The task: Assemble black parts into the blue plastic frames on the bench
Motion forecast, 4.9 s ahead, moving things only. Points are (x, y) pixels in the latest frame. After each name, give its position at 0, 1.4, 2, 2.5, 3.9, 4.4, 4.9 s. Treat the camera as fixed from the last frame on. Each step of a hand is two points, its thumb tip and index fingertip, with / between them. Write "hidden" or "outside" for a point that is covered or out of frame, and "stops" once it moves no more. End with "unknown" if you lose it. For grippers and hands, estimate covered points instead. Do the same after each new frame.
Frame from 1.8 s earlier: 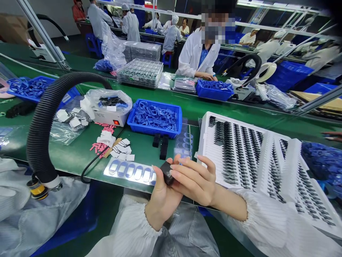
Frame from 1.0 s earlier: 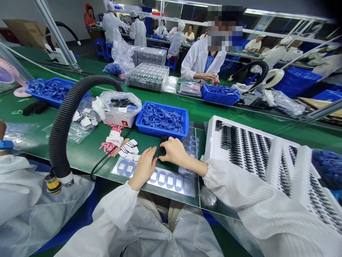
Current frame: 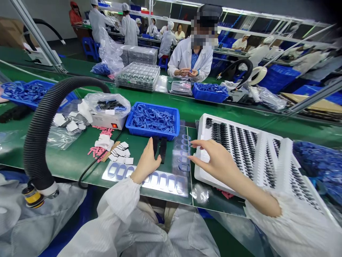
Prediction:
stack of black square parts: hidden (220, 141) (214, 189) (193, 194) (192, 187) (197, 186) (194, 190)
left hand: (159, 155)/(152, 137) (175, 178)/(172, 154) (212, 184)/(220, 194) (188, 170)/(202, 190) (185, 166)/(199, 178) (193, 167)/(202, 178) (191, 170)/(199, 179)
right hand: (190, 156)/(190, 144) (220, 141)/(218, 140) (207, 197)/(204, 198) (217, 136)/(218, 138) (218, 131)/(217, 133) (195, 182)/(193, 176) (220, 130)/(219, 130)

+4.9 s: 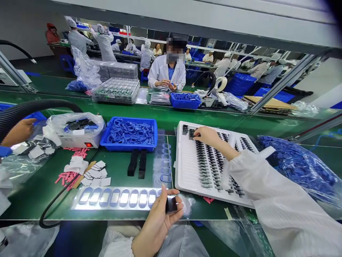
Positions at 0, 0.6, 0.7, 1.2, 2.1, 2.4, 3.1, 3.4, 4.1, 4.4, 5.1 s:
stack of black square parts: (171, 205) (172, 204) (174, 207) (175, 219) (173, 215) (166, 197) (155, 190) (155, 187) (150, 187) (143, 190) (143, 200)
left hand: (167, 184)/(176, 191) (168, 187)/(176, 193) (169, 190)/(178, 194) (170, 201)/(181, 207) (171, 197)/(175, 195) (165, 187)/(169, 185) (153, 179)/(158, 180) (151, 176)/(158, 177) (152, 182)/(155, 175) (148, 184)/(150, 170) (136, 191)/(147, 183)
right hand: (195, 137)/(195, 137) (191, 184)/(186, 179) (189, 210)/(185, 203) (176, 216)/(173, 211) (168, 227)/(150, 187) unknown

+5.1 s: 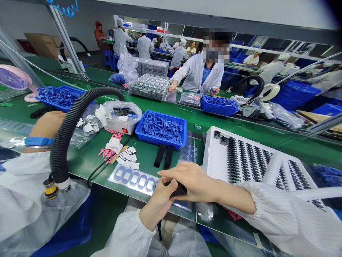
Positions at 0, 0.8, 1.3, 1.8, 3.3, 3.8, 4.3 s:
stack of black square parts: (177, 188) (161, 175) (150, 152) (149, 151) (155, 147) stops
stack of black square parts: hidden hidden hidden hidden (216, 132) (217, 128) (193, 198)
left hand: (176, 179)/(182, 175) (156, 161)/(162, 159) (144, 156)/(143, 148) (146, 159)/(150, 148) unknown
right hand: (169, 199)/(158, 175) (163, 174)/(154, 165) (151, 159)/(151, 146) (150, 157)/(152, 146) (217, 133)/(219, 132) (217, 132)/(217, 132) (193, 202)/(195, 194)

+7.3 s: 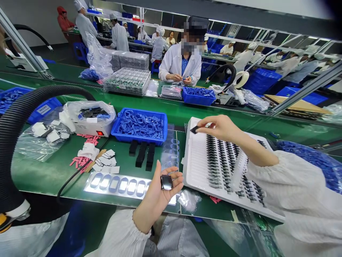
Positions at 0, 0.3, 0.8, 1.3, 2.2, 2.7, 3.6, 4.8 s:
stack of black square parts: (167, 182) (167, 183) (167, 188) (166, 186) (167, 185) (169, 187) (175, 190) (169, 186)
left hand: (160, 162)/(175, 168) (162, 163)/(175, 168) (160, 166)/(175, 170) (159, 165)/(171, 174) (158, 164)/(172, 170) (159, 165)/(177, 170) (163, 167)/(180, 173) (158, 165)/(171, 177)
right hand: (196, 130)/(197, 129) (180, 177)/(178, 174) (176, 178)/(172, 178) (168, 190)/(167, 185) (166, 183)/(163, 179) (168, 200)/(164, 179) (182, 190)/(182, 183) (170, 190)/(164, 179)

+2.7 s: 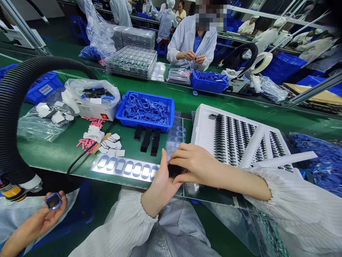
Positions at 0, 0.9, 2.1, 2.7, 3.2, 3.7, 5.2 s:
left hand: (166, 150)/(184, 155) (169, 152)/(187, 159) (164, 150)/(178, 162) (163, 150)/(182, 155) (160, 150)/(183, 153) (174, 159)/(188, 164) (183, 176)/(186, 169)
right hand: (174, 183)/(170, 163) (187, 174)/(188, 168) (176, 174)/(170, 163) (175, 180)/(169, 165) (173, 179)/(169, 166) (174, 179)/(169, 161) (169, 184)/(160, 170)

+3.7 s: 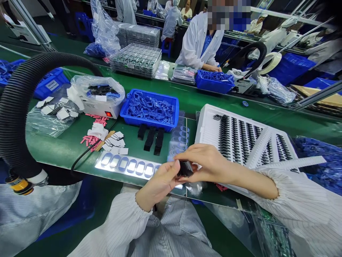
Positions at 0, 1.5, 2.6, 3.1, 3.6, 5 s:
stack of black square parts: (185, 168) (180, 172) (139, 165) (138, 146) (139, 141) (138, 138)
left hand: (180, 159)/(193, 164) (190, 176)/(192, 169) (126, 158)/(140, 152) (126, 161)/(129, 152) (132, 151)/(134, 138) (157, 170)/(158, 156)
right hand: (180, 179)/(174, 160) (175, 183)/(166, 169) (140, 170)/(133, 163) (135, 150)/(139, 144) (136, 146)/(140, 139) (216, 115)/(217, 114)

